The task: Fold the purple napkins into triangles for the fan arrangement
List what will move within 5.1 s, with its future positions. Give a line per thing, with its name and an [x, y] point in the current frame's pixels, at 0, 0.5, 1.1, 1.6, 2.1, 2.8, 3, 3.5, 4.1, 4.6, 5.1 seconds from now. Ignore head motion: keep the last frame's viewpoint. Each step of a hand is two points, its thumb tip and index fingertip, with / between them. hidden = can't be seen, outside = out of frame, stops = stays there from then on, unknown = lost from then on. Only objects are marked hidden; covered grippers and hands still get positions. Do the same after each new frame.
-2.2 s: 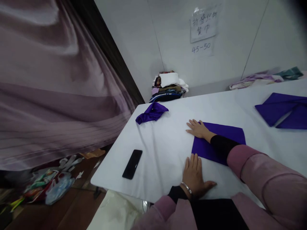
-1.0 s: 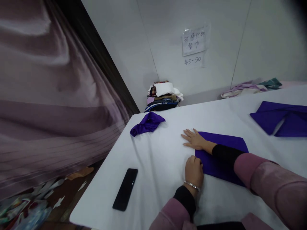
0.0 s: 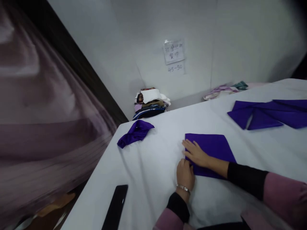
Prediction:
left hand: [189, 167]/[193, 164] [188, 165]/[191, 164] [211, 163]/[210, 160] [209, 164]/[196, 152] [188, 156]/[179, 148] [196, 144]/[188, 137] unknown
right hand: [183, 150]/[181, 142] [204, 165]/[203, 150] [218, 168]/[216, 154] [218, 170]/[216, 154] [216, 168]/[214, 154] [217, 168]/[214, 154] [207, 157]/[205, 143] [205, 144]/[207, 134] [206, 144]/[207, 135] [206, 144]/[207, 135] [199, 145]/[202, 136]

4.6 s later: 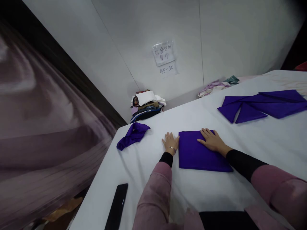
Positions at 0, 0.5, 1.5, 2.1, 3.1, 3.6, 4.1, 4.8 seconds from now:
left hand: [180, 137]/[173, 134] [192, 158]/[186, 147] [196, 155]/[190, 144] [178, 150]/[171, 143] [188, 149]/[183, 141] [193, 148]/[189, 140] [189, 139]/[185, 132] [185, 141]/[179, 135]
right hand: [198, 140]/[200, 131] [191, 142]/[194, 132] [203, 159]/[203, 145] unknown

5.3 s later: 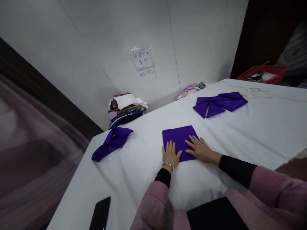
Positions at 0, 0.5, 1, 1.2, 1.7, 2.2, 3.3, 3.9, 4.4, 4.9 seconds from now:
purple napkin: [181, 142] [181, 142] [181, 142] [181, 142] [181, 142] [183, 143] [199, 150] [207, 157] [200, 153] [197, 150]
left hand: [181, 150]/[174, 142] [180, 151]/[175, 143] [179, 151]/[174, 143] [179, 152]/[174, 143] [179, 153]/[173, 143] [178, 151]/[172, 143] [203, 176]/[201, 163] [200, 182]/[199, 170] [207, 171]/[207, 168] [198, 161]/[192, 155]
right hand: [185, 149]/[184, 139] [162, 145]/[160, 137] [162, 135]/[162, 128] [160, 144]/[157, 137] [166, 129]/[165, 125] [183, 130]/[181, 127] [212, 144]/[212, 143] [221, 165]/[214, 156] [224, 165]/[209, 156] unknown

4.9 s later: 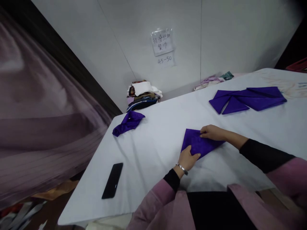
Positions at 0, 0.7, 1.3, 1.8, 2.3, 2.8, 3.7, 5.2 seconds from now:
left hand: [200, 154]/[196, 147] [180, 164]/[177, 151] [177, 165]/[177, 153] [177, 167]/[179, 158] [175, 165]/[180, 164] [182, 152]/[185, 147] [197, 138]/[191, 131] [197, 138]/[192, 130]

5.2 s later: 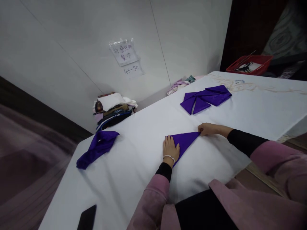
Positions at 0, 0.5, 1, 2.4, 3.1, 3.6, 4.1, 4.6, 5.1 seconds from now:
right hand: [202, 135]/[201, 135] [203, 132]/[201, 133] [188, 152]/[185, 139] [194, 145]/[192, 132] [188, 148]/[186, 134] [191, 147]/[187, 134] [193, 143]/[189, 131] [180, 150]/[176, 138] [179, 151]/[174, 140]

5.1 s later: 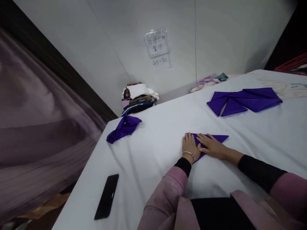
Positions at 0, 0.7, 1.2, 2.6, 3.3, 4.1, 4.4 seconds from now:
left hand: [200, 144]/[192, 135] [201, 145]/[195, 134] [200, 143]/[192, 135] [199, 144]/[193, 133] [176, 145]/[177, 140] [187, 164]/[187, 153] [194, 143]/[192, 135]
right hand: [198, 150]/[194, 138] [190, 148]/[187, 135] [211, 141]/[208, 130] [192, 145]/[188, 133] [191, 148]/[187, 136] [194, 149]/[187, 138] [194, 149]/[187, 136]

